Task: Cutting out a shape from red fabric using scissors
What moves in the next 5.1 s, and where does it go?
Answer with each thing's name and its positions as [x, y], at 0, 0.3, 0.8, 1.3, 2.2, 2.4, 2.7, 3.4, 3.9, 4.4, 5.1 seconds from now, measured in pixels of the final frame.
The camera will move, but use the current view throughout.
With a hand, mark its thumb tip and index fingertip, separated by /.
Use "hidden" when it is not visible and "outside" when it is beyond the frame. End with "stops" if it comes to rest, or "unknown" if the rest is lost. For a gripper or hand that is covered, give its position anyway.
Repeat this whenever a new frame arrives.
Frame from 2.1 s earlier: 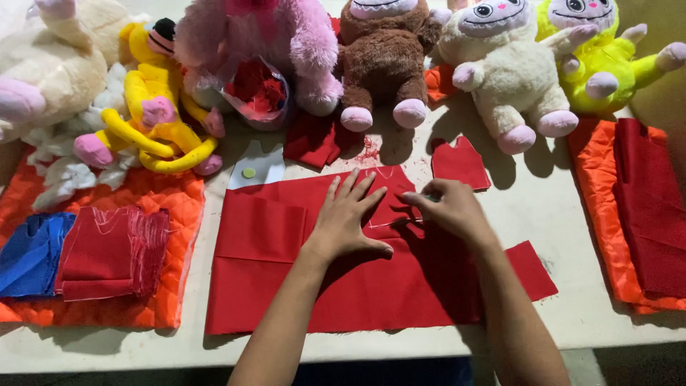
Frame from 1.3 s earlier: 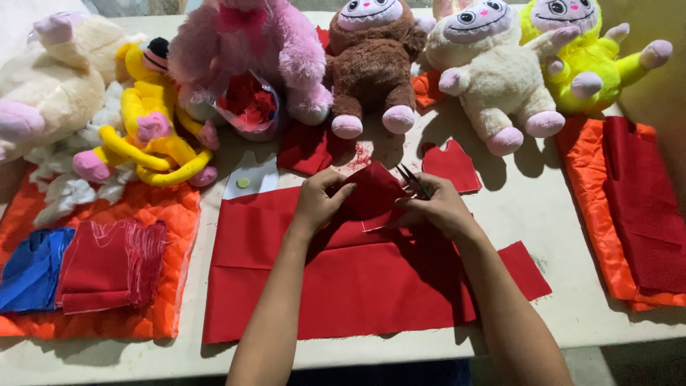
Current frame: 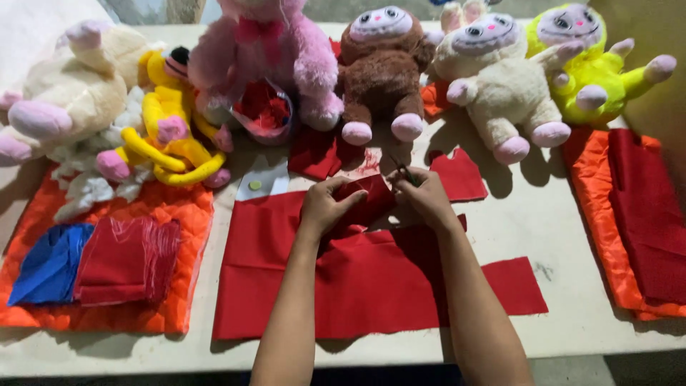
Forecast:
small dark thread snip scissors: [405, 174] [395, 184] [394, 191] [401, 197] [386, 199] [390, 194] [382, 198] [385, 193] [380, 201] [384, 197] [377, 199]
left hand: [364, 194]/[356, 187] [367, 203]/[362, 202] [368, 218]/[364, 212] [365, 219]/[363, 201] [367, 210]/[357, 193] [366, 209]/[356, 190] [368, 211]/[358, 192] [366, 213]/[357, 192] [367, 213]/[358, 190] [366, 211]/[358, 189] [368, 217]/[361, 190]
right hand: [391, 183]/[390, 183] [378, 196]/[386, 200] [382, 215]/[384, 210] [399, 195]/[406, 216] [387, 202]/[385, 215] [390, 197]/[389, 209] [379, 204]/[375, 210] [384, 195]/[383, 209] [381, 202]/[380, 213] [381, 200]/[382, 214] [378, 202]/[377, 210]

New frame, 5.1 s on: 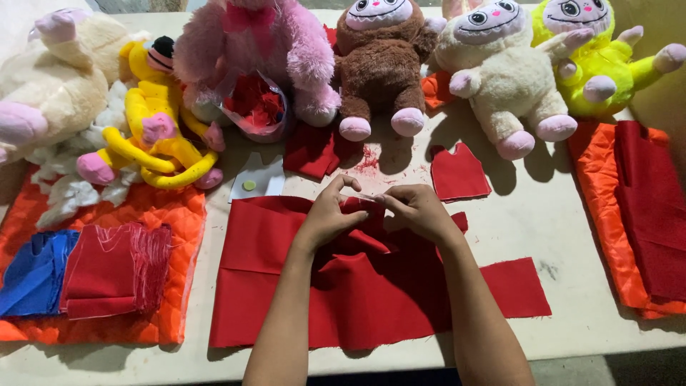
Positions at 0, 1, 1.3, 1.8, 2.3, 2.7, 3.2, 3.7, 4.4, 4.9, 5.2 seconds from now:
small dark thread snip scissors: [377, 199] [389, 193] [390, 195] [383, 199] [386, 193] [390, 180] [399, 174] [388, 177] [386, 188] [395, 176] [407, 171]
left hand: [368, 217]/[361, 189] [367, 212]/[358, 186] [365, 211]/[357, 185] [367, 213]/[359, 186] [368, 211]/[360, 184] [354, 185]/[348, 167] [330, 171]/[328, 155] [345, 180]/[344, 153] [342, 179]/[342, 154] [344, 181]/[346, 155] [345, 183]/[348, 155]
right hand: [379, 202]/[377, 211] [388, 196]/[389, 211] [387, 199]/[388, 214] [383, 203]/[382, 214] [387, 196]/[388, 210] [393, 183]/[388, 178] [389, 187]/[388, 183] [386, 181]/[381, 181] [381, 194]/[379, 189] [392, 179]/[391, 185] [400, 173]/[398, 179]

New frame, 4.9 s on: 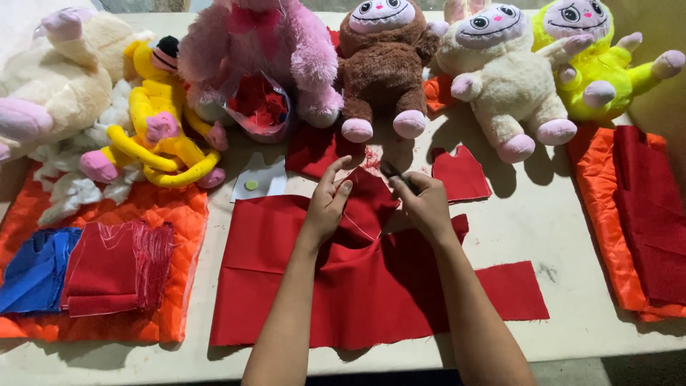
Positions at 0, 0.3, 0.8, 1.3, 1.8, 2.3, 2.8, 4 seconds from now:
small dark thread snip scissors: [397, 177] [408, 173] [391, 181] [380, 204] [417, 174] [409, 176] [385, 184] [400, 178]
right hand: [393, 180]/[392, 186] [401, 175]/[399, 180] [389, 185]/[386, 188] [388, 211]/[384, 213] [409, 177]/[407, 177] [403, 183]/[400, 182] [387, 195]/[385, 197] [387, 192]/[392, 183]

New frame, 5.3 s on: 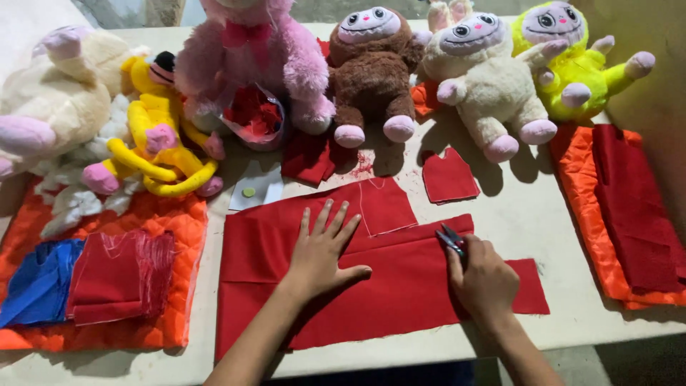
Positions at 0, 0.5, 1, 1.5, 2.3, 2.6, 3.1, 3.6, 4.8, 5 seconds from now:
small dark thread snip scissors: [453, 241] [421, 248] [382, 246] [376, 246] [372, 246] [371, 245] [374, 246] [478, 253] [411, 196] [395, 204]
left hand: [372, 272]/[358, 214] [377, 266]/[364, 209] [378, 265]/[367, 206] [377, 262]/[355, 199] [370, 256]/[354, 202] [369, 258]/[353, 202] [370, 258]/[354, 203] [323, 225]/[307, 194] [340, 195]/[334, 196] [328, 194]/[320, 184]
right hand: [452, 250]/[467, 241] [421, 250]/[423, 245] [387, 255]/[388, 258] [383, 242]/[384, 260] [375, 247]/[387, 264] [375, 247]/[389, 262] [377, 248]/[392, 263] [474, 257]/[482, 254] [398, 198]/[396, 200] [386, 207]/[387, 206]

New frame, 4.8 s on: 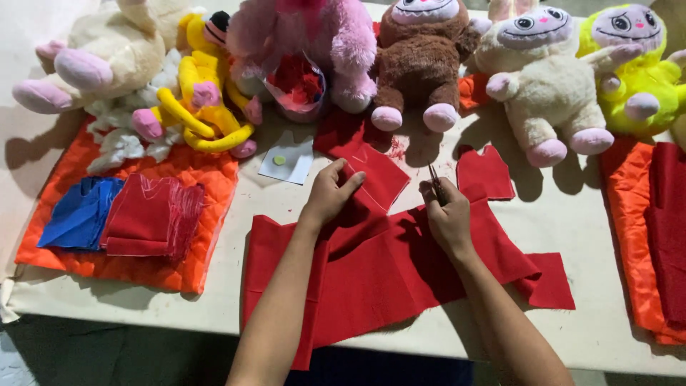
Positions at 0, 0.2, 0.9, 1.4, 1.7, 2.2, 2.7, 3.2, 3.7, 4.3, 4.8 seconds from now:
small dark thread snip scissors: [438, 187] [420, 192] [401, 176] [399, 209] [388, 207] [386, 203] [386, 204] [383, 202] [382, 200] [379, 199] [376, 198]
left hand: [366, 175]/[359, 175] [354, 172]/[347, 161] [368, 196]/[376, 174] [371, 199]/[373, 161] [370, 200]/[371, 159] [369, 200]/[369, 157] [367, 201]/[367, 157] stops
right hand: [424, 187]/[421, 189] [410, 194]/[411, 193] [394, 191]/[395, 191] [409, 205]/[405, 227] [392, 206]/[396, 224] [391, 200]/[393, 224] [394, 202]/[396, 224] [388, 200]/[393, 221] stops

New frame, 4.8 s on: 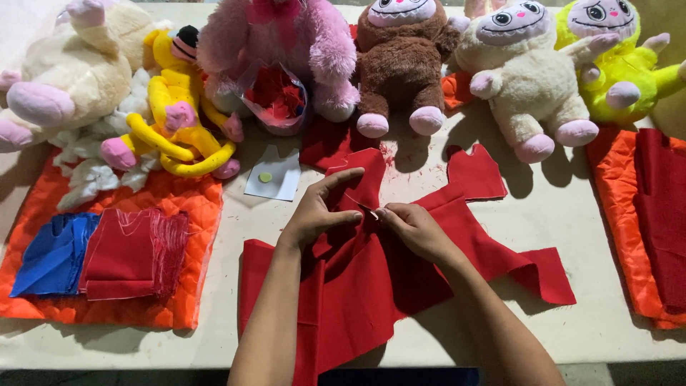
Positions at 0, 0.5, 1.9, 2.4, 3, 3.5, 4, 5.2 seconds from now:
right hand: [381, 211]/[385, 231] [378, 210]/[386, 228] [395, 207]/[392, 230] [380, 215]/[369, 219] [374, 208]/[361, 211] stops

